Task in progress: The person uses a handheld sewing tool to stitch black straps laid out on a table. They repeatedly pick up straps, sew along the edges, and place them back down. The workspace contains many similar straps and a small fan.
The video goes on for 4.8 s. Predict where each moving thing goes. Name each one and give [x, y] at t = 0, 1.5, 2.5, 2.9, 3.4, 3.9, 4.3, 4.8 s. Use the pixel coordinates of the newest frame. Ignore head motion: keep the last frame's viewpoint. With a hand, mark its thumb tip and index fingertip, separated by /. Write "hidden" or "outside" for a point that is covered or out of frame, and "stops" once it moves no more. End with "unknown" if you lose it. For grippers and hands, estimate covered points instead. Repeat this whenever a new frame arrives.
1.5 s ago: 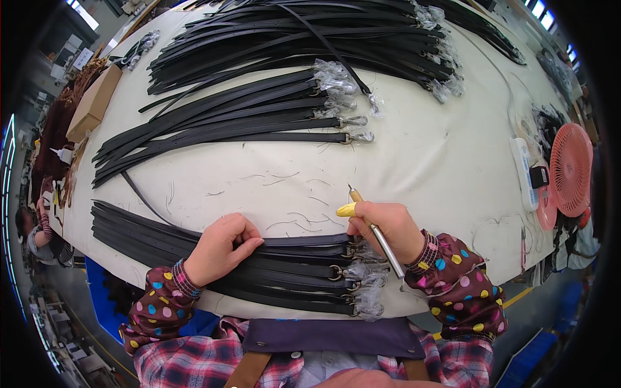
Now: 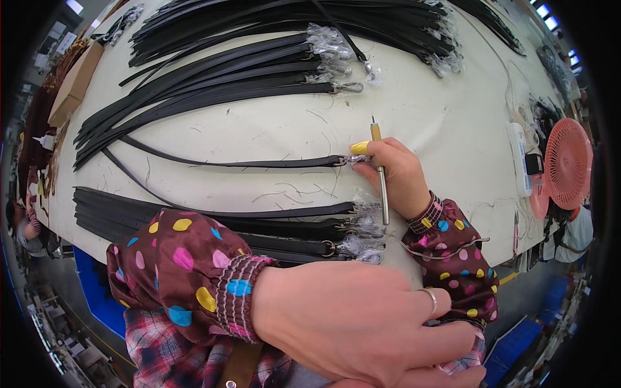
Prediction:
metal pen-shaped corded heat tool: [381, 173] [398, 169] [390, 159] [387, 161] [385, 161] stops
left hand: [413, 351]/[447, 365] [324, 174]/[332, 157] [327, 155]/[317, 153] stops
right hand: [360, 167]/[361, 150] [374, 147]/[370, 128] [352, 160]/[361, 155] [350, 162]/[361, 158] [348, 163]/[359, 157] stops

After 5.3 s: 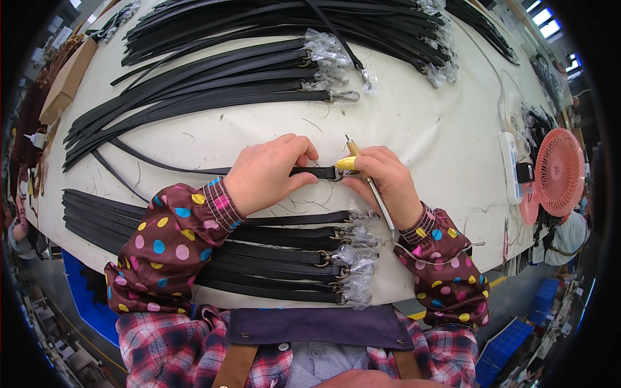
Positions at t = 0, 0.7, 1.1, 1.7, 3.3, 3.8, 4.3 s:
metal pen-shaped corded heat tool: [371, 184] [380, 180] [373, 179] [382, 172] stops
left hand: [311, 177]/[307, 159] [312, 178]/[310, 162] [308, 174]/[313, 164] [318, 186]/[329, 165] [316, 167]/[309, 164] [317, 167]/[310, 164] [318, 162]/[310, 157]
right hand: [349, 178]/[351, 163] [349, 177]/[354, 161] [350, 170]/[353, 159] [356, 160]/[358, 140] [333, 180]/[351, 174] [333, 181]/[350, 174] [335, 176]/[349, 169]

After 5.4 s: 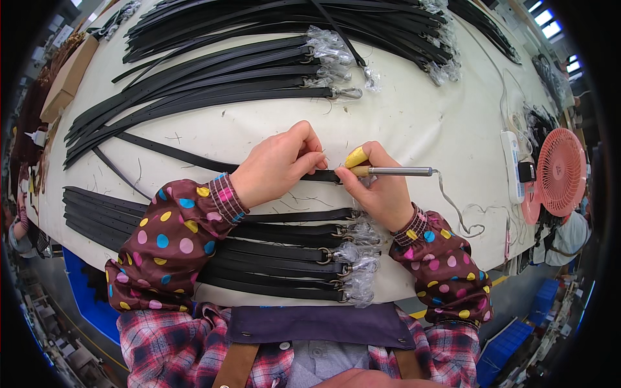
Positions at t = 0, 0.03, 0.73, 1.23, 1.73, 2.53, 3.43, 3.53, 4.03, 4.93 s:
metal pen-shaped corded heat tool: [383, 171] [383, 171] [374, 204] [384, 166] [370, 181] [398, 178] [388, 176] stops
black strap with metal clasp: [215, 166] [215, 166] [185, 169] [205, 168] stops
black strap with metal clasp: [189, 104] [189, 104] [189, 104] [189, 104] [195, 178] [196, 176] [199, 175] [199, 174] [199, 175] [192, 176]
left hand: [320, 156]/[312, 153] [320, 156]/[312, 153] [307, 166]/[304, 153] [293, 124]/[289, 104] [300, 179]/[288, 166] [330, 178]/[326, 169] [328, 168]/[321, 164] [328, 169]/[320, 165] [329, 167]/[320, 163] [331, 160]/[322, 158]
right hand: [337, 172]/[351, 166] [337, 173]/[351, 165] [342, 185]/[341, 173] [361, 156]/[364, 136] [350, 172]/[352, 155] [364, 164]/[358, 147] [345, 179]/[358, 171] [345, 179]/[358, 171] [345, 178]/[358, 170] [347, 170]/[359, 164]

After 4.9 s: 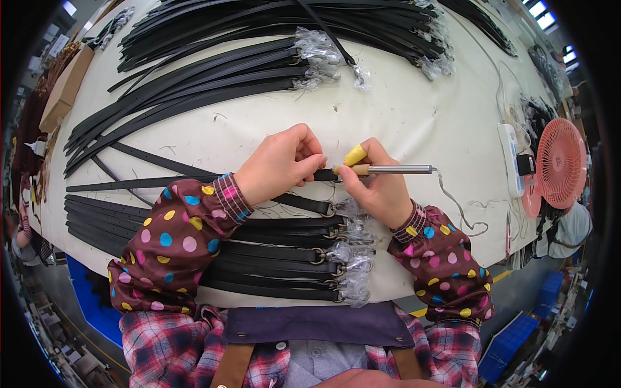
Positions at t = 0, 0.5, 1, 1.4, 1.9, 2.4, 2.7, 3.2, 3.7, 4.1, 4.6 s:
metal pen-shaped corded heat tool: [381, 170] [379, 170] [385, 176] [371, 187] [375, 184] [393, 174] [385, 171] [380, 173] [380, 173] [382, 180] [373, 190]
left hand: [323, 160]/[314, 158] [324, 159]/[315, 156] [320, 178]/[312, 159] [310, 167]/[303, 155] [308, 184]/[307, 169] [322, 175]/[315, 166] [321, 171]/[311, 169] [322, 170]/[311, 166] [322, 170]/[311, 165] [322, 179]/[316, 161] [328, 175]/[319, 167]
right hand: [339, 169]/[352, 163] [337, 169]/[352, 163] [345, 168]/[349, 158] [347, 179]/[346, 164] [352, 171]/[351, 160] [346, 174]/[347, 157] [341, 174]/[352, 166] [337, 175]/[349, 167] [337, 175]/[350, 167] [349, 167]/[352, 156] [348, 183]/[350, 168]

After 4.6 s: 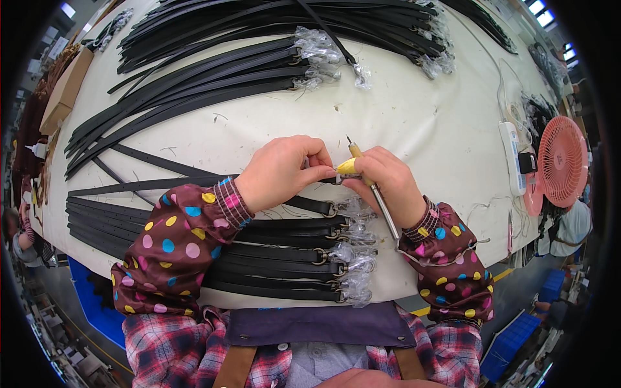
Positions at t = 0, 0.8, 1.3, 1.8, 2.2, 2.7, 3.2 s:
metal pen-shaped corded heat tool: [375, 189] [385, 173] [383, 173] [381, 173] [388, 186] [371, 215] [386, 198]
black strap with metal clasp: [192, 180] [185, 181] [184, 181] [183, 181] [191, 182] [172, 214] [164, 207]
bundle of black straps with clasps: [226, 258] [226, 258] [226, 258] [226, 258] [226, 258] [188, 247] [184, 227]
left hand: [329, 175]/[321, 167] [322, 155]/[312, 155] [322, 154]/[312, 155] [322, 154]/[312, 155] [317, 182]/[313, 163] [255, 293]/[284, 215] [259, 249]/[281, 200]
right hand: [349, 183]/[352, 167] [337, 170]/[353, 164] unknown

